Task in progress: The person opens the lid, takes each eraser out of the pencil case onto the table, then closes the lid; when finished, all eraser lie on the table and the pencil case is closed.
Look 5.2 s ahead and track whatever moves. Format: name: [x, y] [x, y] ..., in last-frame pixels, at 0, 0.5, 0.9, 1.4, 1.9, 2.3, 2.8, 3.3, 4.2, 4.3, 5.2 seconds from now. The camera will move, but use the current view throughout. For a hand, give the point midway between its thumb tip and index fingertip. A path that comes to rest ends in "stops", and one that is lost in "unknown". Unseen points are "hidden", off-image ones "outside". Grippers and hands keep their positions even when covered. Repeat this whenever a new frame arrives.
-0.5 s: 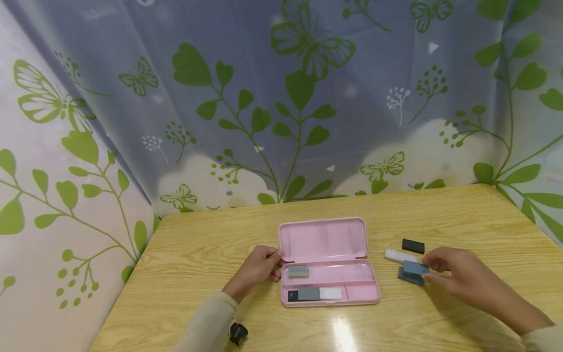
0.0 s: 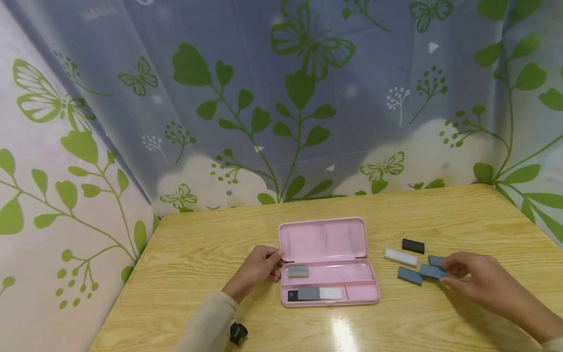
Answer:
gray eraser: [309, 293] [309, 293] [309, 293] [309, 293] [309, 293] [309, 293] [309, 293] [309, 293] [315, 289] [317, 288] [367, 278]
right hand: [431, 272] [436, 274] [431, 270] [400, 268] [358, 270] [329, 278] [316, 286] [315, 287] [321, 284] [323, 282] [369, 275]

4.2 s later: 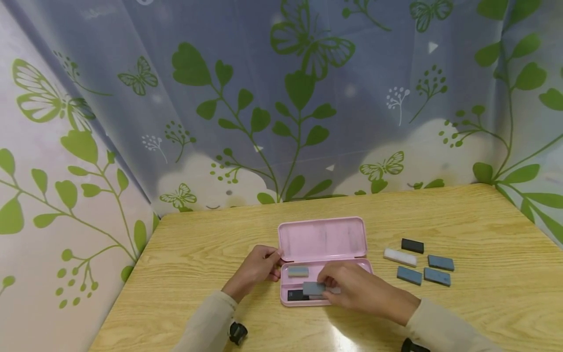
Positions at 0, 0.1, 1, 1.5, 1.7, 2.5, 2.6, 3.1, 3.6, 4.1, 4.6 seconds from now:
gray eraser: [314, 288] [317, 287] [366, 278] [398, 286] [405, 287] [410, 291] stops
right hand: [320, 283] [323, 282] [368, 275] [400, 283] [407, 287] [408, 285] [404, 284] [363, 281] [335, 285] stops

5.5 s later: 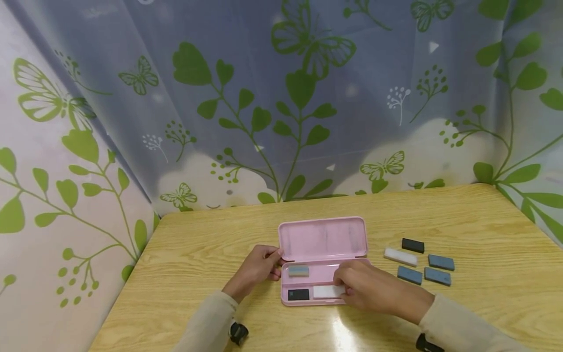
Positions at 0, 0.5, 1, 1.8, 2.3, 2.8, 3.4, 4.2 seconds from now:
long white eraser: [329, 291] [333, 290] [345, 283] [394, 260] [425, 244] [442, 244] [446, 248] [446, 248]
right hand: [339, 286] [339, 286] [352, 279] [399, 260] [430, 243] [445, 242] [443, 241] [368, 250]

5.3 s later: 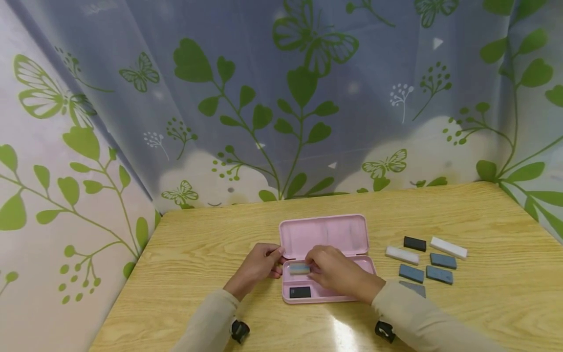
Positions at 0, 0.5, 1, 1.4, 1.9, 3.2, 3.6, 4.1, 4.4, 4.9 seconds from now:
pale blue and beige eraser: [300, 269] [300, 269] [303, 269] [319, 267] [372, 267] [443, 288] stops
right hand: [307, 264] [306, 264] [309, 263] [326, 263] [375, 265] [444, 282] [430, 277] [379, 272] [350, 273] [316, 281]

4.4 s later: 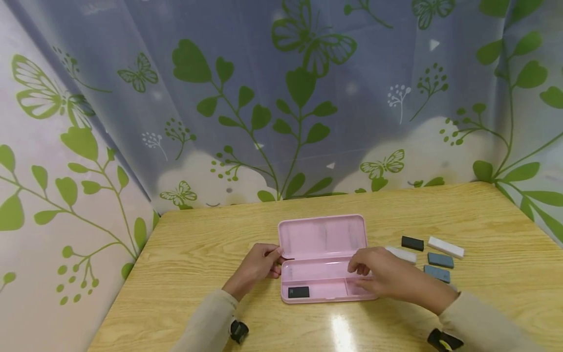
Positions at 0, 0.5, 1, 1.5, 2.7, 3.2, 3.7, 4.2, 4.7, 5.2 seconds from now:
black eraser: [298, 291] [298, 291] [298, 291] [298, 292] [296, 292] [297, 290] [306, 281] [350, 269] [416, 264] [462, 268]
right hand: [348, 273] [314, 281] [300, 286] [298, 289] [296, 284] [296, 283] [306, 278] [347, 267] [409, 263] [453, 268]

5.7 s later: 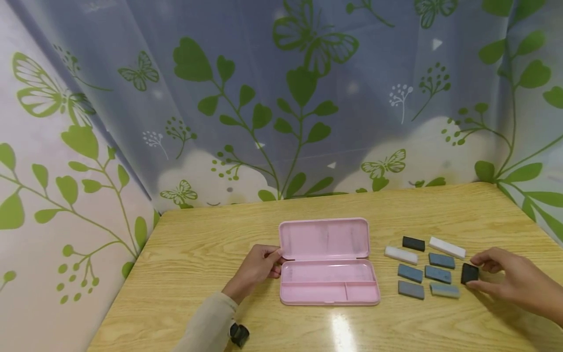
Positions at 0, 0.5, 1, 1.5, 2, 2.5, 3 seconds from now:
pink pencil case: [327, 262] [327, 262] [327, 262] [328, 262] [328, 269] [329, 280] [330, 283]
left hand: [285, 250] [286, 246] [283, 233] [282, 233] [281, 239] [284, 254] [290, 272]
right hand: [459, 270] [429, 253] [380, 241] [365, 235] [369, 236] [369, 258] [364, 274]

